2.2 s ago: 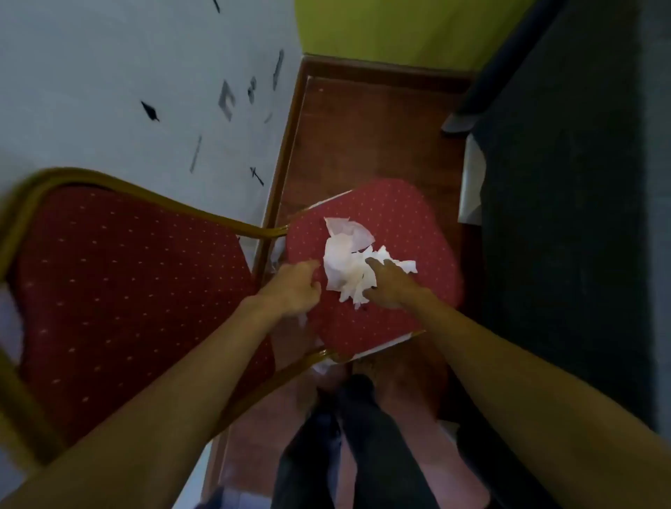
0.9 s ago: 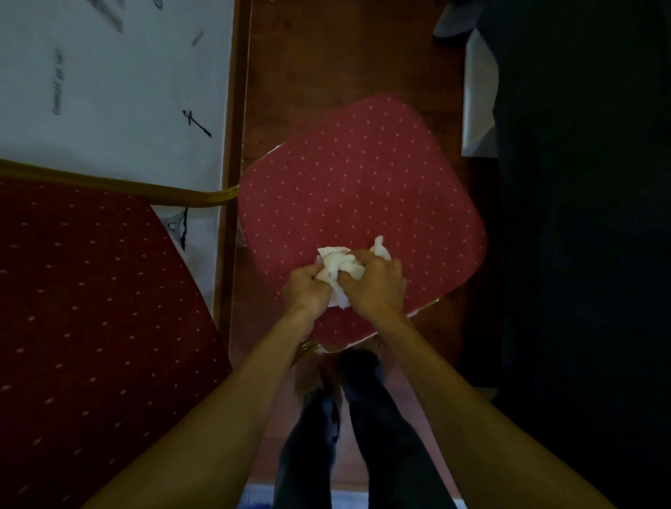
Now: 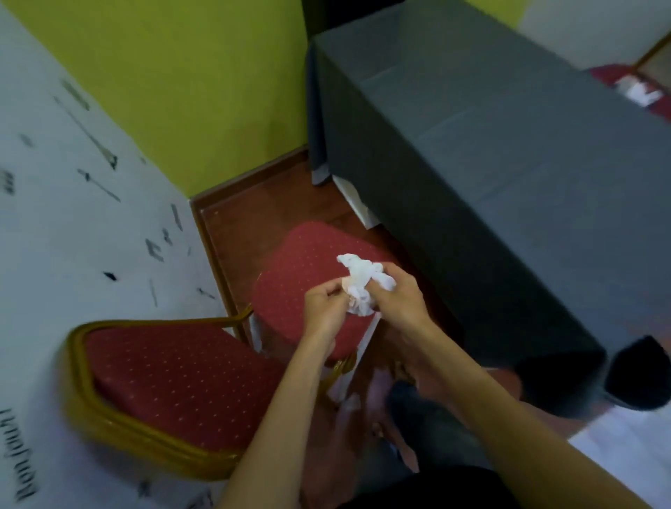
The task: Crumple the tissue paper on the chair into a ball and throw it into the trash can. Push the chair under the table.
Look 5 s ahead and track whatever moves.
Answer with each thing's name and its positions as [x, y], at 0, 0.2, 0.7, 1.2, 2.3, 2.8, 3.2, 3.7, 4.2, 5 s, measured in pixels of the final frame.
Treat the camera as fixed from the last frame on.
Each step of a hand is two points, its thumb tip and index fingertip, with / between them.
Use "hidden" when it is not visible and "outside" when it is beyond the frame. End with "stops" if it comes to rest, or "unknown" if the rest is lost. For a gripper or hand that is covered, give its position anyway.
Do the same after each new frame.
crumpled white tissue paper: [362, 280] [410, 268] [582, 267] outside [603, 361] stops
red chair with gold frame: [267, 331] [267, 331] [267, 331] [267, 331] [267, 331] [267, 331] [267, 331] [267, 331] [267, 331] [280, 320]
left hand: [355, 300]/[363, 284] [405, 291]/[409, 276] [607, 289]/[610, 269] outside [630, 355]/[628, 344] outside outside/[663, 277] [434, 340]/[428, 311] [247, 424]/[242, 393] [116, 417]/[110, 408]
right hand: [362, 274]/[367, 270] [416, 267]/[420, 259] [647, 276]/[652, 274] outside [650, 366]/[654, 365] outside outside [502, 345]/[488, 320] [322, 437]/[312, 401] [175, 491]/[196, 416]

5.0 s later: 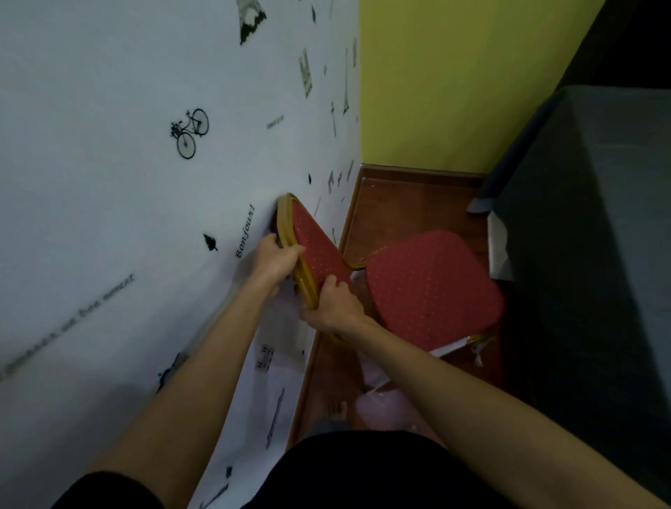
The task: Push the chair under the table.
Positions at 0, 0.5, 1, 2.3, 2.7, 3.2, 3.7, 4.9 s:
red chair with gold frame: [377, 289] [387, 283] [434, 276] [510, 238] [524, 227] [527, 229] [527, 233] [516, 230]
left hand: [302, 248]/[299, 242] [322, 252]/[323, 235] [393, 237]/[387, 224] [535, 185]/[518, 168] [564, 183]/[548, 164] [564, 179]/[551, 163] [557, 183]/[548, 168] [656, 397]/[641, 370]
right hand: [298, 312]/[326, 286] [317, 303]/[336, 293] [382, 284]/[398, 284] [516, 229]/[538, 202] [541, 227]/[564, 204] [537, 225]/[564, 203] [537, 234]/[555, 209] outside

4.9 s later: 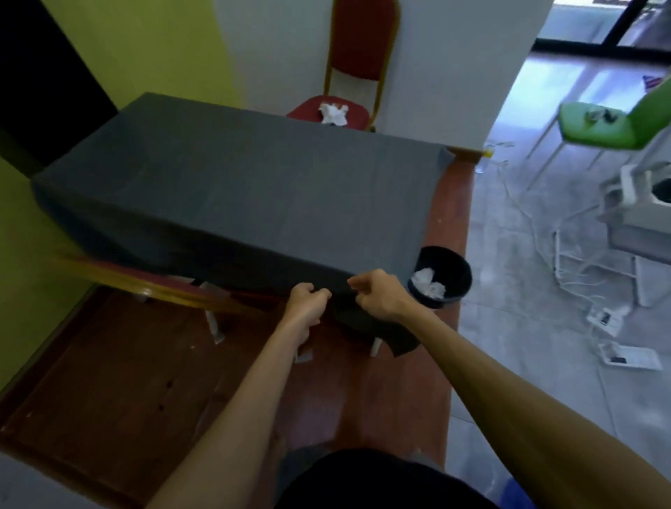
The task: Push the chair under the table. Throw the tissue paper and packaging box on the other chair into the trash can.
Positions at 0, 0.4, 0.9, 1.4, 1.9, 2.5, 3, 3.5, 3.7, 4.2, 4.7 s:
left hand: [328, 291]/[311, 283] [457, 260]/[447, 250] [505, 202]/[499, 202] [530, 160]/[524, 160] [537, 158]/[532, 157] [492, 117]/[489, 115] [449, 107]/[446, 107] [430, 61]/[424, 64] [418, 51]/[413, 53] [371, 55]/[369, 58] [349, 69]/[343, 77]
right hand: [365, 300]/[354, 283] [489, 272]/[472, 257] [541, 215]/[524, 210] [555, 168]/[540, 165] [558, 153]/[546, 152] [508, 120]/[496, 120] [461, 106]/[452, 109] [436, 66]/[428, 72] [424, 58]/[418, 63] [385, 59]/[380, 65] [357, 72]/[354, 78]

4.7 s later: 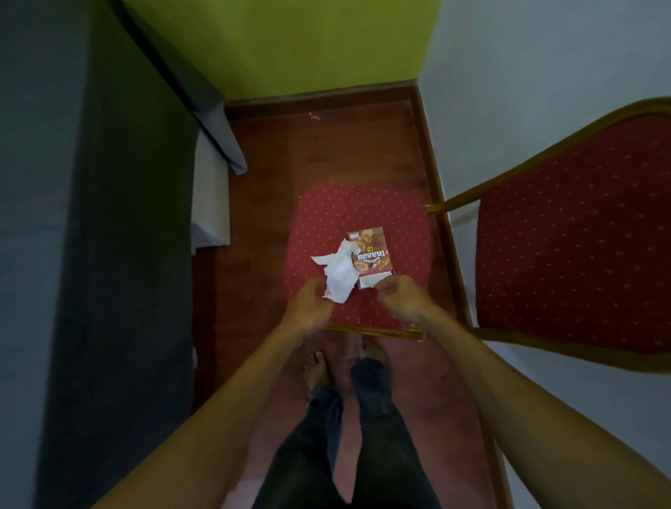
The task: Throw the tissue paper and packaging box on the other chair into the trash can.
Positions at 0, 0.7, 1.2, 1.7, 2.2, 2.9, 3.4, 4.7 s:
white tissue paper: [339, 270] [336, 257] [320, 270] [221, 287] outside outside outside outside
small brown snack box: [371, 255] [360, 254] [359, 260] [261, 282] outside outside outside outside
left hand: [339, 295]/[331, 282] [340, 277]/[332, 262] [324, 276]/[322, 271] [251, 309]/[240, 305] outside outside outside outside
right hand: [385, 296]/[372, 295] [356, 261]/[362, 260] [355, 264]/[357, 259] [245, 299]/[258, 280] outside outside outside outside

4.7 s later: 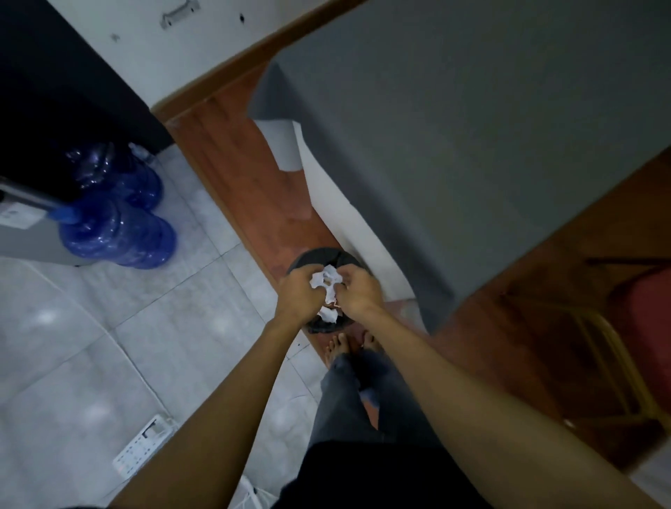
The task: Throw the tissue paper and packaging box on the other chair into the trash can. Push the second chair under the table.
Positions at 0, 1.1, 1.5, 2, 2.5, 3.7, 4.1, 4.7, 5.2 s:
white tissue paper: [326, 280] hidden hidden hidden hidden [394, 327] stops
small brown snack box: [335, 302] hidden hidden hidden hidden [390, 321] [390, 321] [390, 321] hidden
red chair with gold frame: [642, 341] [642, 341] [642, 341] outside outside outside outside outside outside
left hand: [321, 289]/[322, 271] outside outside outside outside outside outside outside outside
right hand: [339, 286]/[337, 273] outside outside outside outside outside outside outside outside

